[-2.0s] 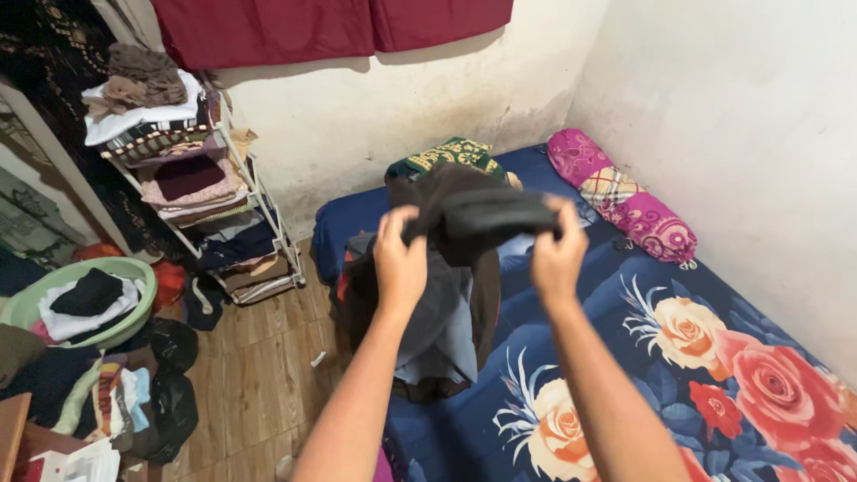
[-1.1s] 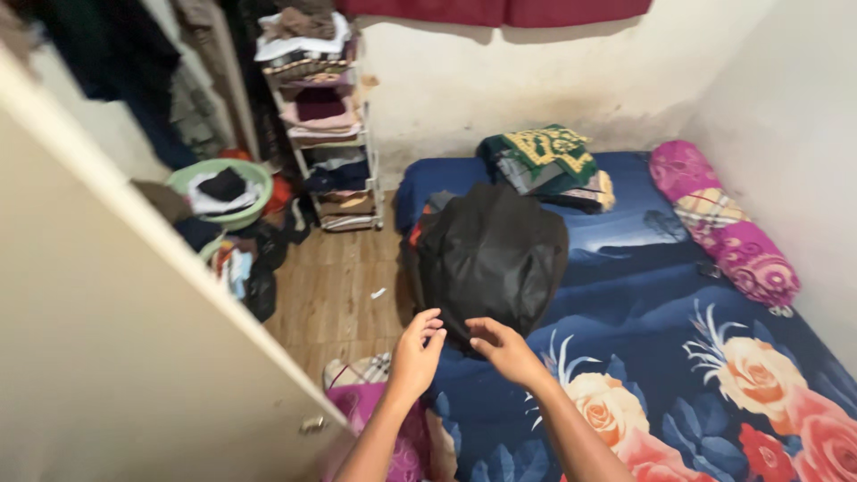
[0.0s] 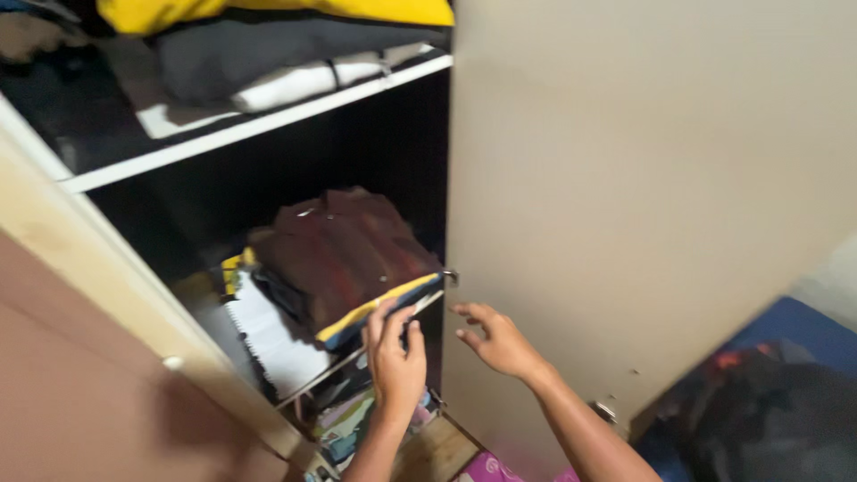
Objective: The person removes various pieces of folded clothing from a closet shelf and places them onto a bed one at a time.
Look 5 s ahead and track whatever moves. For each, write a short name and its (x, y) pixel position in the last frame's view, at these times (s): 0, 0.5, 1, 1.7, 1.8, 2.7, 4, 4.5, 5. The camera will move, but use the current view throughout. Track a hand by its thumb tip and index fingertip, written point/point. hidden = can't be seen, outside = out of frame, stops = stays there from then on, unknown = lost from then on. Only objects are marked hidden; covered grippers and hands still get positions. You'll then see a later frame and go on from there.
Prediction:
maroon striped shirt: (345, 254) (346, 258) (369, 303) (380, 314) (379, 314) (567, 428) outside outside outside
left hand: (415, 323)/(411, 307) (370, 333)/(343, 310) (320, 303)/(280, 288) (340, 305)/(299, 284) (343, 307)/(303, 286) (545, 374)/(542, 358) outside (790, 453)/(797, 432) (827, 440)/(846, 422)
right hand: (460, 333)/(455, 307) (397, 302)/(376, 267) (449, 350)/(425, 319) (419, 287)/(440, 250) (422, 279)/(439, 246) (646, 452)/(672, 406) outside outside outside

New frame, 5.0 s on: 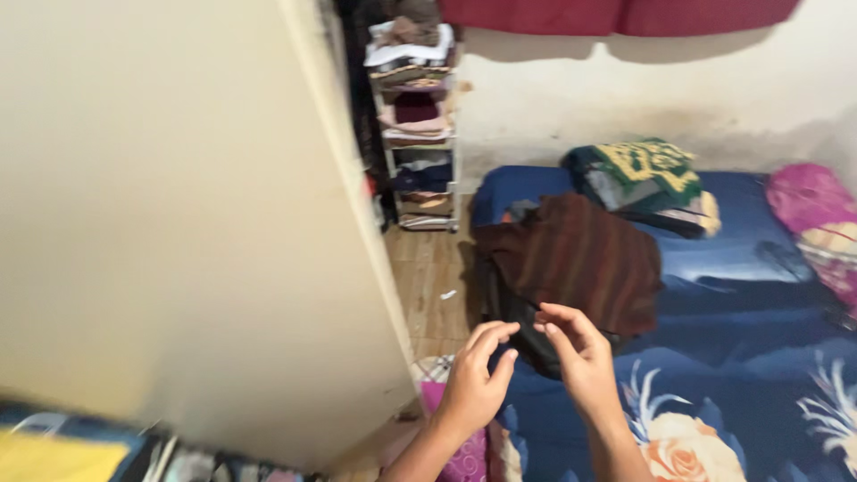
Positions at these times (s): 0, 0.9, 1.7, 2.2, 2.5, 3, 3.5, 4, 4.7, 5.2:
yellow zip hoodie with white drawstrings: (54, 458) (54, 458) (57, 447) outside outside outside (452, 479) (588, 467) (648, 254) (586, 278)
left hand: (512, 352)/(515, 325) outside outside outside outside outside outside/(333, 467) (528, 439)/(515, 434) (617, 214)/(611, 209) (570, 333)/(553, 301)
right hand: (550, 327)/(545, 309) outside outside outside outside/(64, 443) outside (491, 478)/(491, 458) (685, 467)/(697, 447) (756, 240)/(756, 223) (619, 351)/(622, 335)

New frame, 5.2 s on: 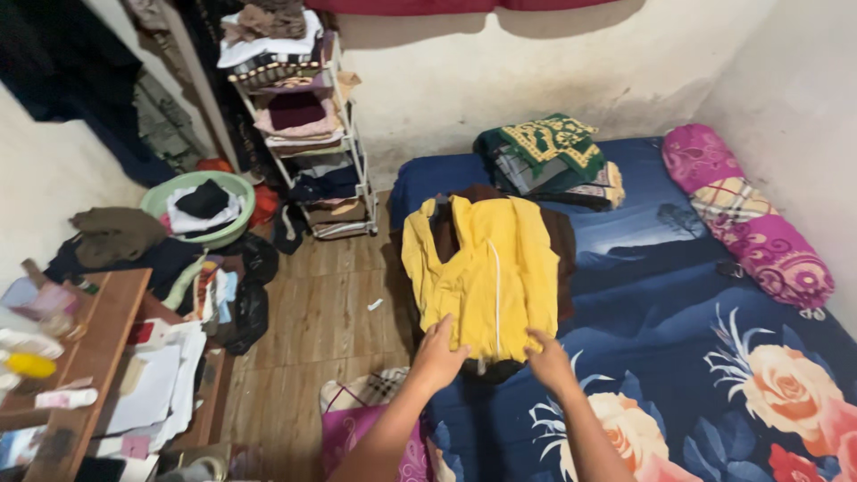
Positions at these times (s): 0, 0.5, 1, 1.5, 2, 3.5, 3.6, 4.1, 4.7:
yellow zip hoodie with white drawstrings: (485, 274) (464, 307) stops
left hand: (467, 347)/(446, 314) (402, 389)/(386, 350) outside unknown
right hand: (526, 349)/(528, 330) (441, 341)/(434, 323) outside unknown

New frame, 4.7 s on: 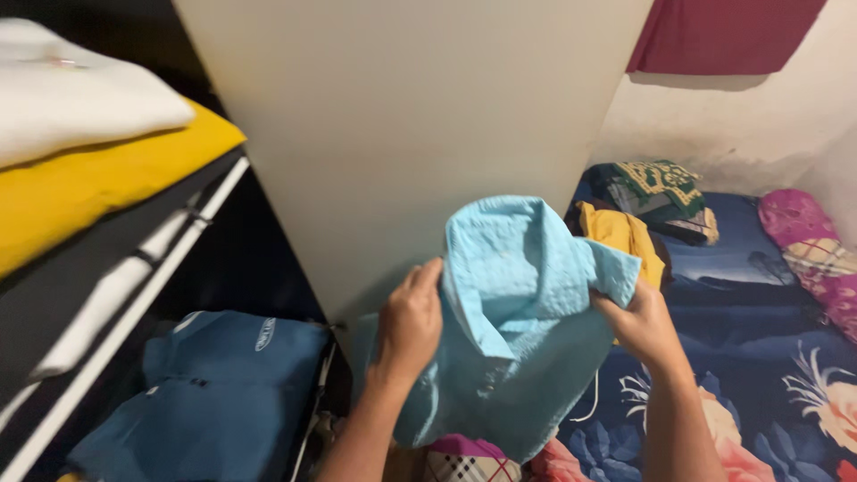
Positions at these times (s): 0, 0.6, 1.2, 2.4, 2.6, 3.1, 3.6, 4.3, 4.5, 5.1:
light blue collared shirt: (502, 321) (612, 322) (694, 189) (535, 314) stops
white sweater with small motifs: (74, 94) (74, 94) (74, 94) (74, 94) (74, 94) (74, 94) outside (72, 249) (113, 279) (196, 321)
left hand: (429, 282)/(435, 261) (555, 340)/(553, 313) (608, 202)/(614, 188) (564, 259)/(571, 247) (524, 271)/(540, 259) (198, 362)/(184, 339) (70, 319)/outside outside outside (96, 341)/(69, 320)
right hand: (593, 296)/(591, 280) (657, 335)/(646, 323) (713, 237)/(706, 227) (608, 237)/(599, 229) (590, 237)/(583, 229) (283, 300)/(265, 291) (65, 205)/outside (234, 216)/(206, 172) (284, 320)/(251, 286) (261, 258)/(254, 178)

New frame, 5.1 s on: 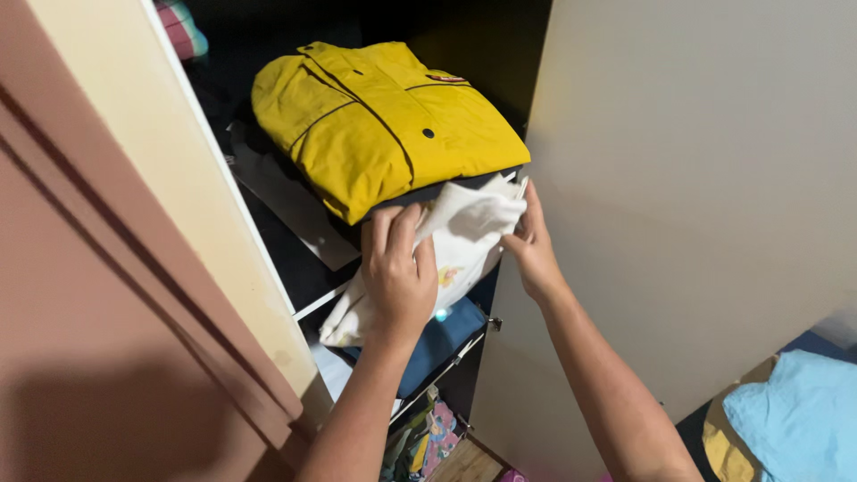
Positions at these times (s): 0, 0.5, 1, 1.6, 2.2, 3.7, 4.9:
white sweater with small motifs: (449, 254) (512, 337) (593, 384) (653, 336) (741, 459) (831, 426) (831, 426)
left hand: (422, 228)/(419, 208) (485, 298)/(485, 284) (564, 261)/(563, 255) (601, 235)/(592, 236) (731, 380)/(732, 378) (790, 477)/(794, 458) (454, 384)/(431, 366)
right hand: (500, 238)/(527, 179) (592, 310)/(606, 309) (720, 330)/(733, 297) (798, 320)/(837, 321) outside outside (495, 394)/(481, 363)

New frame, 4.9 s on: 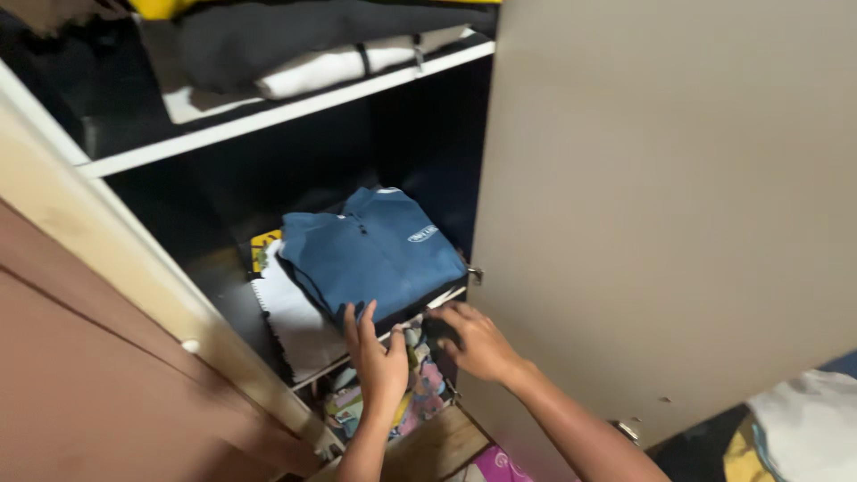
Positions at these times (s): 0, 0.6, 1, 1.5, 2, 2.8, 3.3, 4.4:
blue zip jacket with white stripes: (368, 254) (368, 254) (377, 243) (385, 302) (391, 313) (461, 316) (568, 332) outside
left hand: (397, 328)/(375, 305) (384, 332)/(355, 307) (324, 313)/(319, 294) (360, 318)/(326, 303) (350, 301)/(313, 304) (420, 285)/(419, 259) (552, 303)/(539, 254) (723, 450)/(706, 436)
right hand: (440, 346)/(430, 310) (396, 312)/(371, 268) (402, 265)/(385, 231) (424, 383)/(395, 353) (440, 299)/(446, 289) (570, 317)/(544, 309) (699, 400)/(659, 357) outside

